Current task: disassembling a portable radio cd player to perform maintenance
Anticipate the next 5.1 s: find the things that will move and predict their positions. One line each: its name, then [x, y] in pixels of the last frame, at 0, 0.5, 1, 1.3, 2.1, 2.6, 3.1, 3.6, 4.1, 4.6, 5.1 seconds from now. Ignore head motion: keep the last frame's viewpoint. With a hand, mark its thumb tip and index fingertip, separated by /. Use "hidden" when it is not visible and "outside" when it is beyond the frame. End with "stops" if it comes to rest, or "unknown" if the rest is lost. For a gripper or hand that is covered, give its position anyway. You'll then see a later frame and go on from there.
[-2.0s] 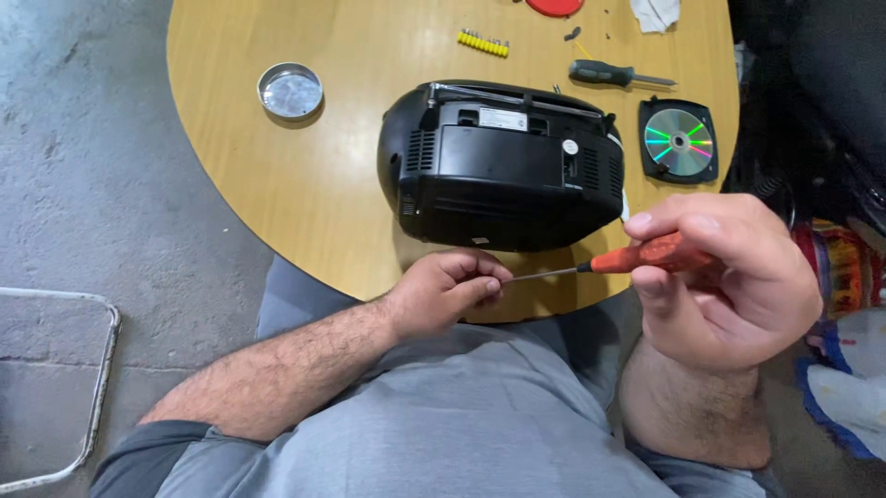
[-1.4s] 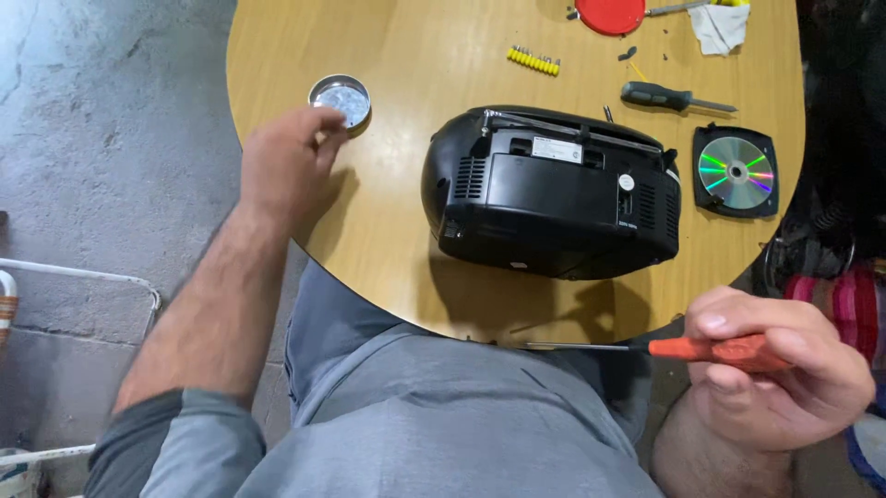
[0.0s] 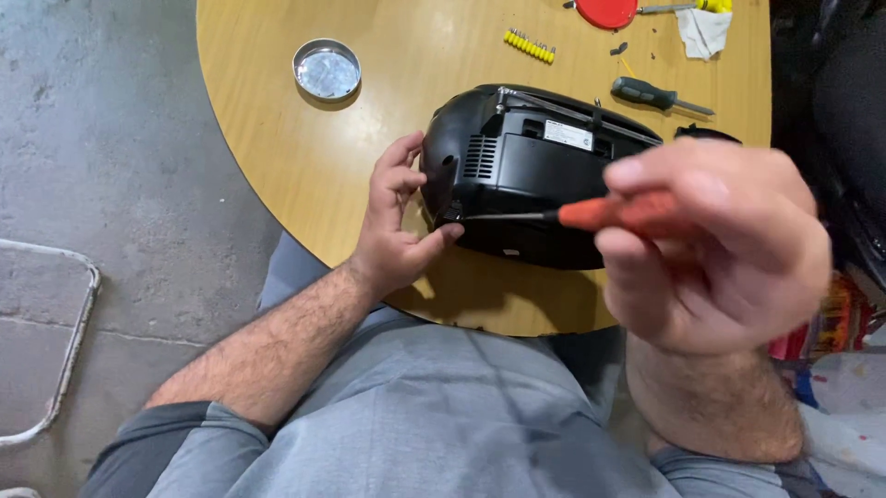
black portable radio CD player: [540, 177] [517, 179] [523, 180] [518, 187] [509, 198] [509, 198] [512, 202] [573, 224] stops
red-handled screwdriver: [602, 213] [529, 156] [524, 120] [554, 101] [526, 98] [532, 106] [539, 112] [542, 116] [545, 140] [550, 131] [547, 114]
left hand: [457, 227]/[424, 184] [461, 230]/[419, 145] [460, 227]/[425, 139] [461, 228]/[423, 145] [457, 226]/[419, 143] [459, 229]/[419, 143] [457, 230]/[418, 141] [470, 208]/[465, 129] [507, 193]/[511, 189] [522, 189]/[507, 191] [525, 178]/[487, 176]
right hand: [616, 245]/[692, 182] [537, 152]/[581, 81] [591, 60]/[568, 26] [592, 50]/[578, 55] [580, 64]/[545, 49] [602, 72]/[556, 48] [610, 66]/[554, 55] [611, 79]/[556, 61] [626, 65]/[568, 58] [623, 96]/[589, 54] [604, 80]/[571, 18]

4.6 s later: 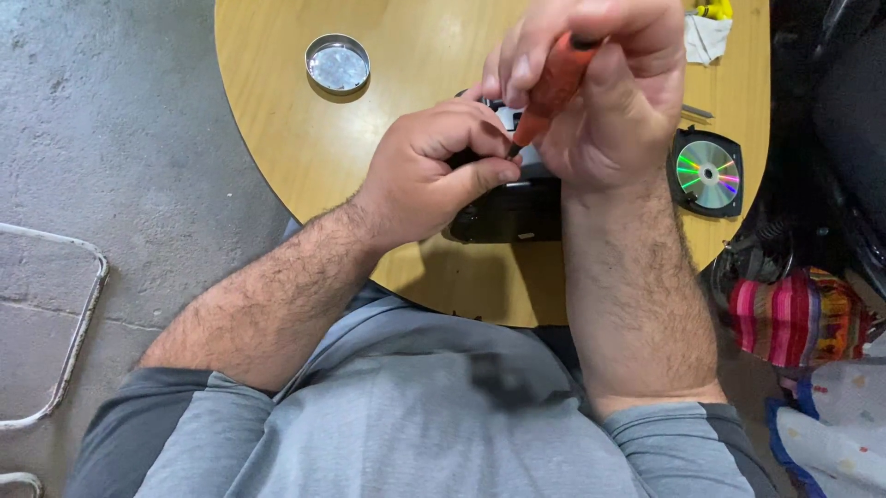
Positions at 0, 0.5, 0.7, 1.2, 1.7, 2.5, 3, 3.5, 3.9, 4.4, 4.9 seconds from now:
red-handled screwdriver: [543, 102] [541, 90] [542, 99] [541, 86] [547, 73] [573, 62] [564, 61] [562, 71] [576, 89] [626, 130] [650, 234]
small screw: hidden hidden hidden hidden hidden hidden hidden hidden hidden [489, 211] [461, 240]
left hand: [519, 168]/[505, 171] [522, 160]/[485, 156] [509, 154]/[518, 175] [512, 159]/[499, 159] [515, 160]/[503, 158] [516, 166]/[491, 160] [514, 164]/[500, 160] [520, 174]/[495, 163] [514, 172]/[502, 166] [485, 227]/[479, 172] [457, 249]/[455, 249]
right hand: [609, 67]/[579, 30] [593, 56]/[564, 0] [572, 50]/[576, 29] [582, 50]/[550, 2] [580, 68]/outside [526, 79]/outside [520, 90]/outside [520, 98]/outside [520, 107]/outside [575, 147]/[663, 11] [623, 250]/[744, 136]

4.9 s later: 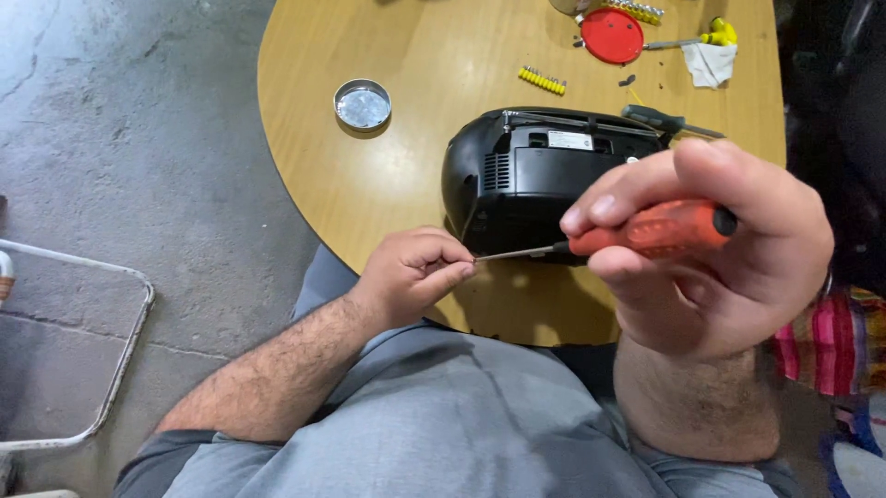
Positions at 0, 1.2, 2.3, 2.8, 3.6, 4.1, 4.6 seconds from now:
black portable radio CD player: [551, 180] [551, 180] [539, 192] [526, 183] [527, 105] [535, 101] [515, 136]
red-handled screwdriver: [616, 239] [695, 336] [589, 310] [596, 293] stops
left hand: [471, 268]/[469, 268] [425, 204]/[423, 173] [415, 219]/[419, 177] [417, 148]/[452, 129] [432, 92]/[484, 124] [436, 88]/[487, 127] [441, 102]/[484, 123]
right hand: [604, 257]/[691, 155] [712, 350]/[754, 358] [578, 348]/[598, 304] outside outside outside outside

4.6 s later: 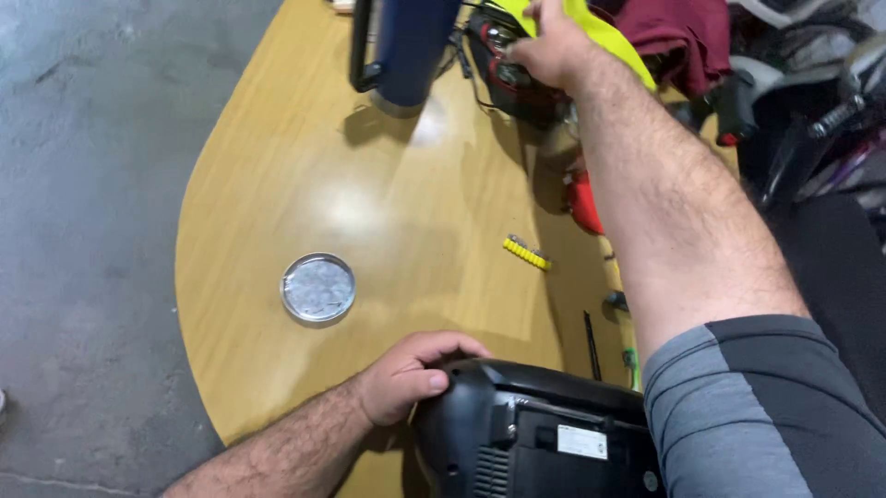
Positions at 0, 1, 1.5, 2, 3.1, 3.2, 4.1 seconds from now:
black portable radio CD player: [540, 440] [512, 409] [552, 437] [563, 465] [530, 460] [524, 485] outside
black and yellow screwdriver: hidden hidden [688, 74] outside outside outside outside
yellow cloth: [598, 35] [596, 48] [623, 81] hidden hidden hidden hidden
left hand: [447, 384]/[489, 366] [422, 387]/[479, 353] [432, 404]/[487, 353] [481, 396]/[508, 391] outside/[438, 370] outside/[426, 395] outside
right hand: [512, 43]/[523, 15] [523, 56]/[508, 30] [714, 22]/[699, 54] outside outside outside outside

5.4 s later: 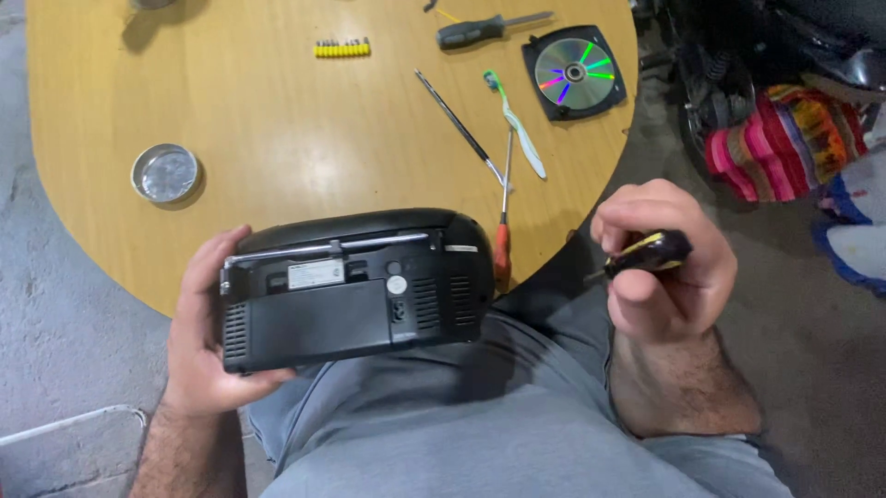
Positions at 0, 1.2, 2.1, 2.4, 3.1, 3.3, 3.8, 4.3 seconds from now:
black portable radio CD player: [354, 290] [358, 288] [339, 301] [270, 265] [361, 318] [357, 331] [365, 334] [367, 341]
black and yellow screwdriver: [642, 256] [544, 259] [510, 283] [495, 306] [494, 282] [500, 274] [507, 281] [503, 256]
left hand: [289, 375]/[233, 243] [293, 370]/[233, 242] [301, 355]/[188, 246] [471, 340]/[476, 285] [466, 310]/[472, 218] [481, 306]/[503, 235] [492, 282]/[526, 263] [505, 268]/[514, 231]
right hand: [622, 290]/[600, 219] [550, 307]/[589, 211] [502, 311]/[481, 274] [522, 294]/[497, 288] [535, 268]/[515, 256] [501, 303]/[502, 239] [533, 267]/[497, 291] [501, 277]/[505, 273]

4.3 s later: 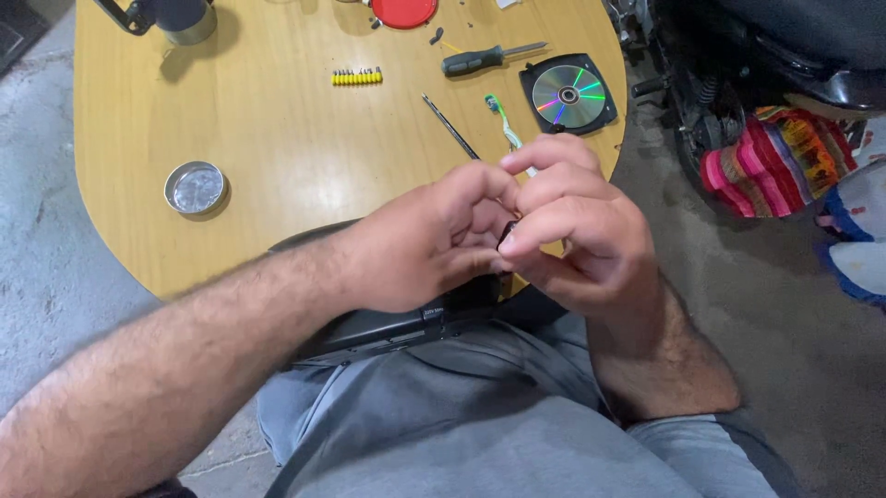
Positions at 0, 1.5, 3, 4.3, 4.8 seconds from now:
black and yellow screwdriver: [509, 238] [504, 259] [494, 247] stops
left hand: [512, 252]/[519, 219] [490, 281]/[512, 248] [500, 302]/[528, 227] [480, 280]/[533, 207] [500, 313]/[534, 209]
right hand: [508, 252]/[511, 251] [522, 247]/[494, 245] [492, 279]/[485, 254] [500, 285]/[483, 242] [494, 287]/[480, 235]

